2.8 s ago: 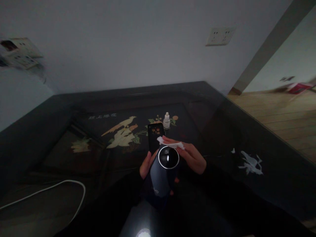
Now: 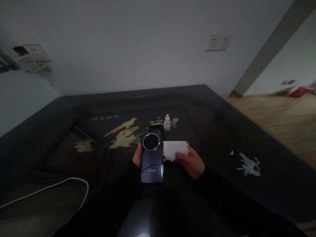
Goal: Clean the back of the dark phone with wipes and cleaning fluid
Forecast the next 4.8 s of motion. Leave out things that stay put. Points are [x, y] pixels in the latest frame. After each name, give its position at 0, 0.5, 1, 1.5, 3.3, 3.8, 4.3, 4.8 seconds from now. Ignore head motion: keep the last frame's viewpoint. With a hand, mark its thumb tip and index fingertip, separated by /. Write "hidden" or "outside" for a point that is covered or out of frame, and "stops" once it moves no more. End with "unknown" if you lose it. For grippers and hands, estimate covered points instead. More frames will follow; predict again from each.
dark blue smartphone: [152, 157] [148, 158] [141, 155] [144, 149] [157, 145] [153, 145] stops
white folded wipe: [176, 150] [179, 149] [179, 134] [174, 141] stops
black phone case with charm: [159, 133] [159, 133] [159, 133] [159, 133] hidden [151, 148] stops
left hand: [141, 144]/[159, 144] [136, 144]/[153, 140] [132, 142]/[147, 140] [142, 141]/[133, 129] unknown
right hand: [176, 153]/[178, 145] [178, 149]/[179, 145] [186, 143]/[176, 133] [169, 146]/[164, 134] [161, 142]/[163, 125] [156, 142]/[158, 126] [158, 155]/[155, 141] [161, 163]/[157, 158]

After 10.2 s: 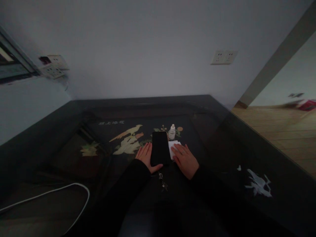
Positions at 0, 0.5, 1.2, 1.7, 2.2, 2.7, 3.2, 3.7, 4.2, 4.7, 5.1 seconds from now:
left hand: [161, 165]/[151, 144] [157, 157]/[149, 140] [132, 139]/[123, 148] [136, 142]/[128, 150] [163, 165]/[152, 140] stops
right hand: [176, 156]/[171, 148] [180, 148]/[176, 142] [202, 134]/[199, 140] [192, 140]/[189, 142] [172, 152]/[166, 143] [173, 148]/[168, 142] [172, 149]/[167, 142] stops

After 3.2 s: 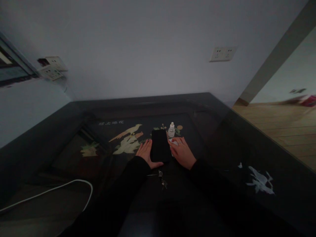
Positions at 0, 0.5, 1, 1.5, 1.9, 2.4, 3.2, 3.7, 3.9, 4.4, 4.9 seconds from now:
dark blue smartphone: [160, 145] [160, 145] [160, 145] [160, 145] [160, 145] [160, 146] [155, 150] [163, 148] [170, 151] [173, 154] [172, 160]
black phone case with charm: [160, 147] [160, 147] [160, 147] [160, 147] [160, 147] [160, 147] [155, 151] [163, 149] [170, 153] [173, 155] [172, 160]
right hand: [172, 148]/[166, 141] [171, 148]/[167, 141] [171, 148]/[167, 140] [171, 148]/[167, 141] [171, 148]/[167, 141] [172, 148]/[167, 141] [166, 163]/[166, 147] [178, 153]/[174, 144] [185, 149]/[182, 145] [186, 151]/[184, 150] [184, 160]/[182, 163]

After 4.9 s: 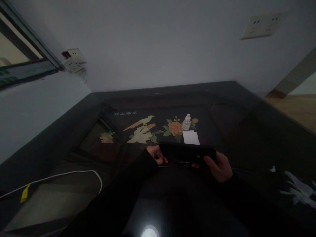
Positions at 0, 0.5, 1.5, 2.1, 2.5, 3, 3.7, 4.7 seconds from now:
left hand: [164, 160]/[165, 157] [164, 161]/[168, 154] [165, 163]/[167, 156] [165, 148]/[169, 142] [164, 148]/[168, 144] [163, 148]/[167, 144] [165, 148]/[168, 144] [171, 159]/[168, 135]
right hand: [202, 156]/[199, 158] [208, 150]/[201, 160] [205, 144]/[201, 157] [204, 144]/[200, 152] [204, 146]/[199, 154] [204, 146]/[201, 156] [203, 147]/[200, 156] [208, 143]/[200, 153]

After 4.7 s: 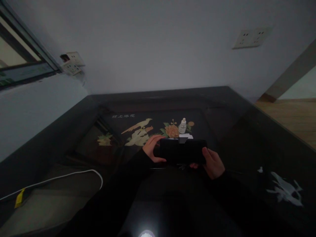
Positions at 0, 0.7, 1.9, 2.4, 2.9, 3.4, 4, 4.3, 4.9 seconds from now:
dark blue smartphone: [183, 151] [186, 147] [148, 142] stops
black phone case with charm: [183, 152] [188, 149] [175, 145] [171, 143] [170, 145] [173, 144] [178, 152] stops
left hand: [167, 162]/[165, 138] [172, 152]/[164, 131] [142, 135]/[142, 128] [149, 138]/[142, 130] [148, 138]/[145, 130] [148, 137]/[142, 129] [186, 129]/[182, 122] stops
right hand: [202, 146]/[194, 155] [205, 145]/[197, 148] [177, 160]/[187, 146] [176, 159]/[175, 158] [175, 160]/[176, 160] [176, 161]/[177, 162] [193, 130]/[191, 128] [181, 119]/[185, 119] [183, 121]/[184, 121]

